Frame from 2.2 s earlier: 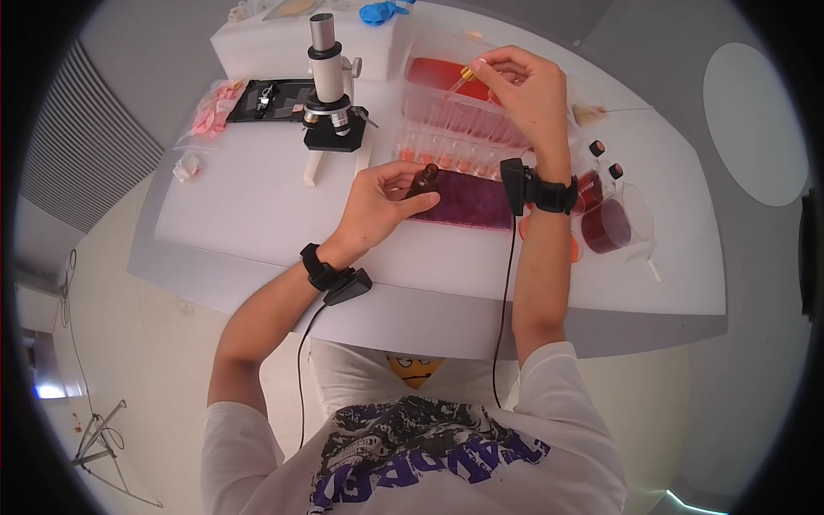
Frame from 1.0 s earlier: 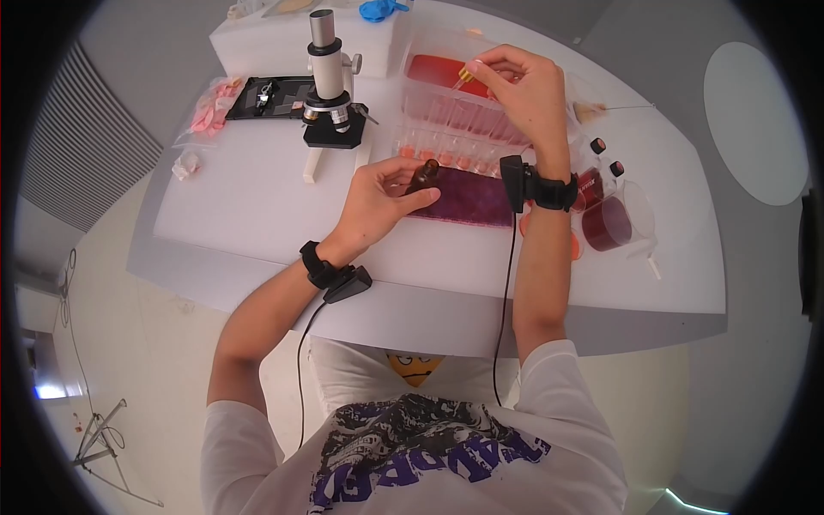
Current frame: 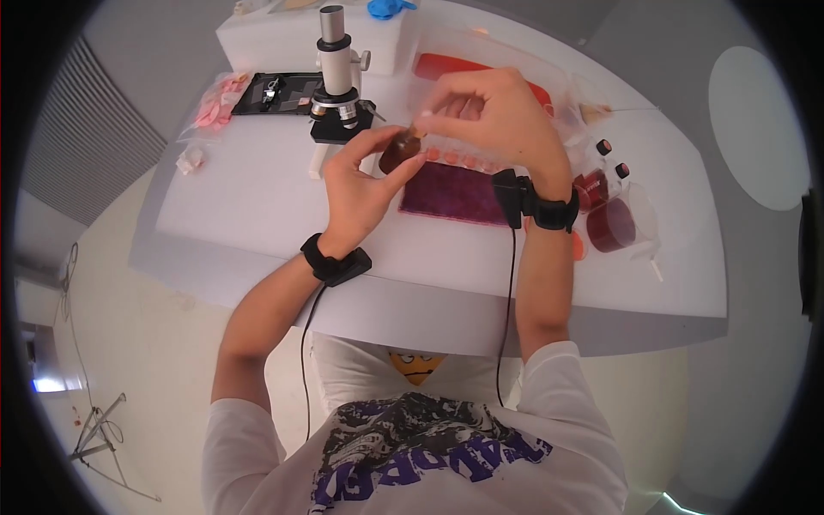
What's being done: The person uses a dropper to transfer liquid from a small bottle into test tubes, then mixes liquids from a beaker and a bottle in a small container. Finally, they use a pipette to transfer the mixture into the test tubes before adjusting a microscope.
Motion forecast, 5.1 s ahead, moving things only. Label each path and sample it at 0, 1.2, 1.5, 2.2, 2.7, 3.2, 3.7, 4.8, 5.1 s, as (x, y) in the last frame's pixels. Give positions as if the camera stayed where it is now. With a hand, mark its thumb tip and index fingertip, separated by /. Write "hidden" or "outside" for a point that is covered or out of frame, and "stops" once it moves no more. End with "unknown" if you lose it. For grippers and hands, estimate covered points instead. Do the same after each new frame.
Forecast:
small brown glass bottle: (399, 152) (406, 155) (407, 157) (426, 178) (428, 179) (429, 179) (429, 179) (427, 176) (416, 164)
glass dropper with gold collar: (413, 133) (476, 66) (472, 70) (475, 74) (473, 74) (474, 74) (472, 74) (474, 74) (463, 80)
left hand: (416, 160)/(404, 135) (424, 162)/(409, 138) (426, 165)/(414, 141) (434, 188)/(437, 168) (437, 195)/(440, 174) (437, 195)/(440, 175) (436, 194)/(441, 174) (438, 192)/(439, 170) (429, 176)/(426, 153)
right hand: (425, 120)/(434, 117) (490, 52)/(492, 55) (486, 56)/(491, 57) (486, 60)/(491, 61) (485, 60)/(490, 60) (486, 61)/(490, 61) (484, 63)/(491, 62) (485, 62)/(493, 60) (475, 65)/(478, 64)

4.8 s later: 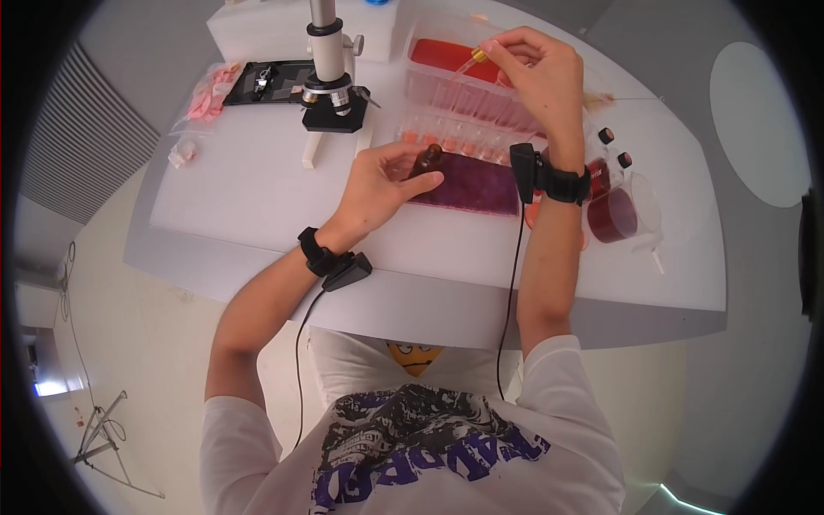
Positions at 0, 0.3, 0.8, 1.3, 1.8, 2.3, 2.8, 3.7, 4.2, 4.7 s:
small brown glass bottle: (425, 165) (413, 152) (397, 144) (394, 141) (405, 143) (410, 148) stops
glass dropper with gold collar: (474, 59) (463, 64) (418, 129) (413, 126) (453, 62) (472, 58) stops
left hand: (436, 181)/(437, 158) (427, 165)/(423, 141) (418, 150)/(407, 122) (416, 148)/(404, 118) (423, 153)/(411, 125) (428, 158)/(417, 130) stops
right hand: (486, 46)/(493, 45) (475, 49)/(479, 49) (429, 119)/(438, 116) (426, 116)/(430, 110) (469, 44)/(467, 43) (485, 41)/(491, 43) stops

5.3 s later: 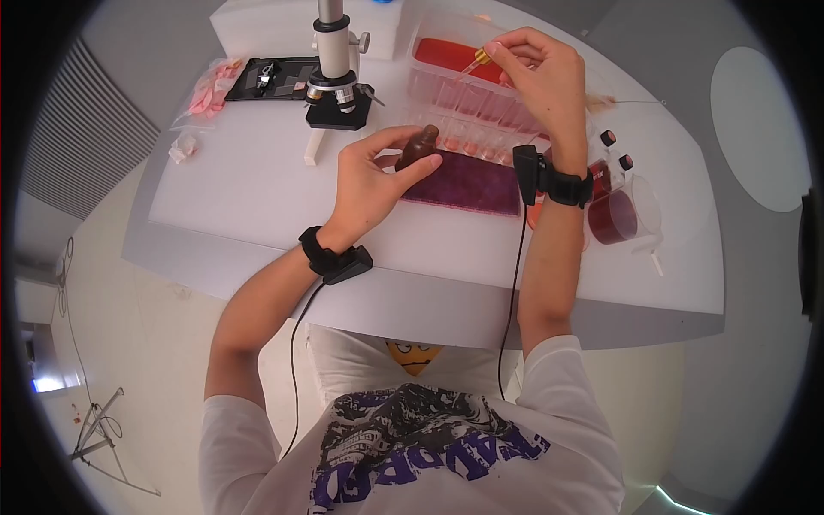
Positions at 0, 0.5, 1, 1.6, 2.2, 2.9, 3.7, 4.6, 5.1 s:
small brown glass bottle: (417, 149) (414, 145) (400, 143) (404, 148) (413, 151) (417, 155) (425, 163) stops
glass dropper with gold collar: (478, 61) (471, 60) (422, 126) (428, 122) (505, 60) (504, 66) stops
left hand: (435, 160)/(424, 132) (431, 156)/(422, 130) (423, 150)/(409, 122) (425, 152)/(412, 125) (436, 159)/(419, 131) (437, 162)/(422, 134) (445, 176)/(436, 144) stops
right hand: (489, 48)/(496, 48) (486, 45)/(489, 46) (435, 117)/(440, 114) (439, 110)/(445, 107) (520, 48)/(523, 52) (518, 54)/(521, 57) stops

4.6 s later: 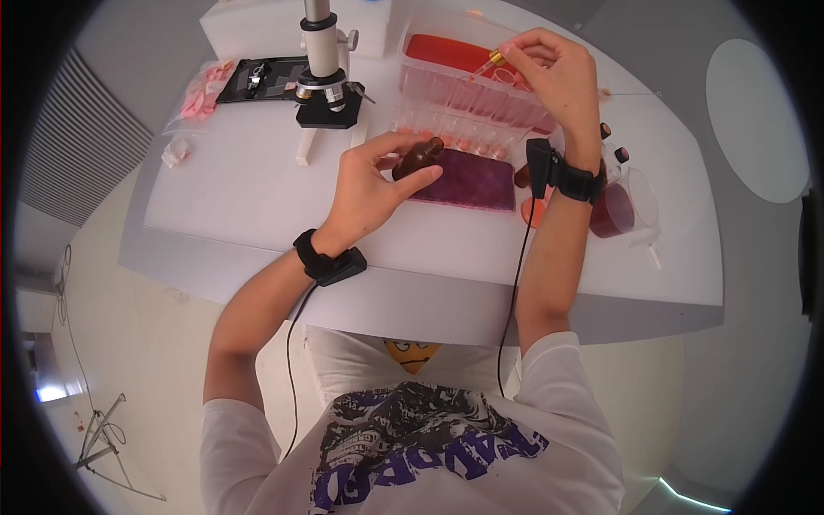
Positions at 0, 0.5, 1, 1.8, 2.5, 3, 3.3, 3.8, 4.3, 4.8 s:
small brown glass bottle: (416, 158) (416, 159) (414, 157) (382, 135) (390, 137) (404, 144) stops
glass dropper with gold collar: (492, 61) (492, 61) (493, 59) (403, 119) (415, 104) (494, 50) (495, 60) stops
left hand: (436, 173)/(427, 140) (436, 173)/(427, 138) (434, 169)/(424, 137) (409, 141)/(394, 110) (413, 144)/(396, 114) (425, 152)/(412, 124) (428, 156)/(414, 127) stops
right hand: (505, 49)/(508, 51) (505, 49)/(509, 52) (505, 48)/(510, 50) (414, 113)/(420, 109) (421, 89)/(430, 86) (505, 37)/(513, 39) (506, 45)/(511, 49) (505, 46)/(512, 47) (507, 48)/(513, 51) (504, 51)/(510, 54)

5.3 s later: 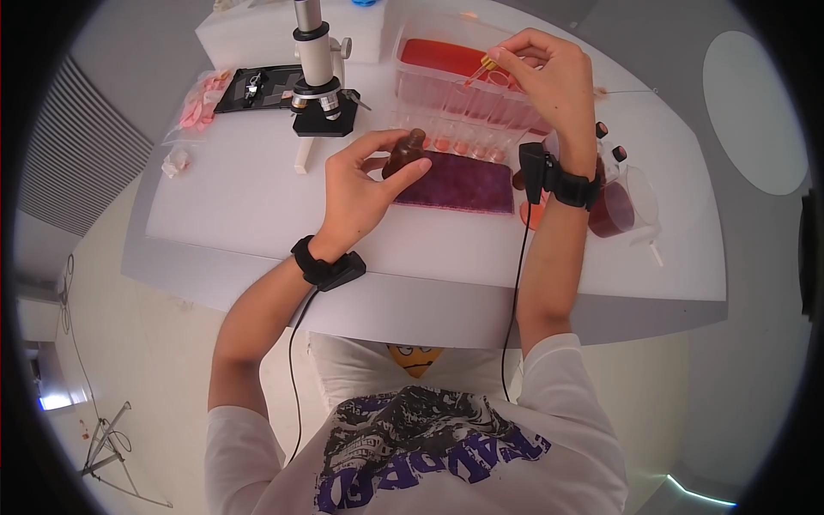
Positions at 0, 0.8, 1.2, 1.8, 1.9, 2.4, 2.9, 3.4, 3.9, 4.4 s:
small brown glass bottle: (404, 153) (404, 154) (404, 154) (405, 155) (405, 155) (405, 154) (401, 151) (398, 148) (392, 151) (440, 160)
glass dropper with gold collar: (485, 66) (484, 66) (483, 66) (483, 67) (482, 67) (483, 65) (481, 66) (437, 89) (412, 131) (466, 153)
right hand: (496, 53)/(500, 56) (494, 53)/(500, 56) (494, 53)/(500, 53) (494, 54)/(498, 57) (494, 54)/(498, 55) (493, 53)/(498, 54) (491, 52)/(498, 53) (442, 72)/(449, 68) (415, 121)/(424, 119) (478, 147)/(472, 143)

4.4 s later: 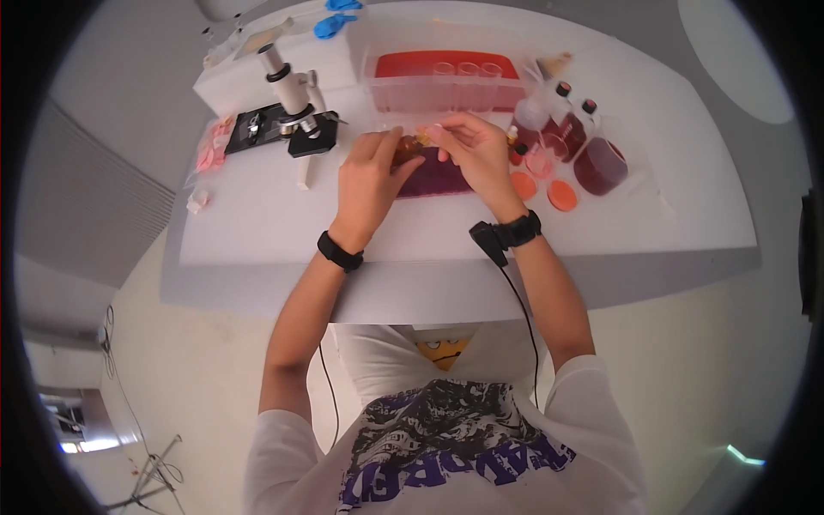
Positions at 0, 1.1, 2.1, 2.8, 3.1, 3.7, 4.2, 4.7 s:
small brown glass bottle: (406, 149) (400, 151) (420, 178) (422, 179) (421, 179) (420, 178) (420, 178) (410, 167)
glass dropper with gold collar: (424, 138) (465, 65) (468, 44) (467, 44) (468, 43) (466, 44) (465, 44) (458, 48)
left hand: (414, 160)/(405, 132) (413, 159)/(409, 148) (430, 182)/(433, 167) (432, 183)/(435, 167) (431, 182)/(434, 167) (430, 181)/(433, 165) (429, 181)/(433, 165) (422, 171)/(422, 155)
right hand: (432, 129)/(428, 128) (478, 57)/(471, 58) (480, 31)/(482, 36) (480, 29)/(480, 34) (478, 29)/(479, 34) (477, 30)/(477, 33) (476, 31)/(477, 34) (466, 37)/(466, 38)

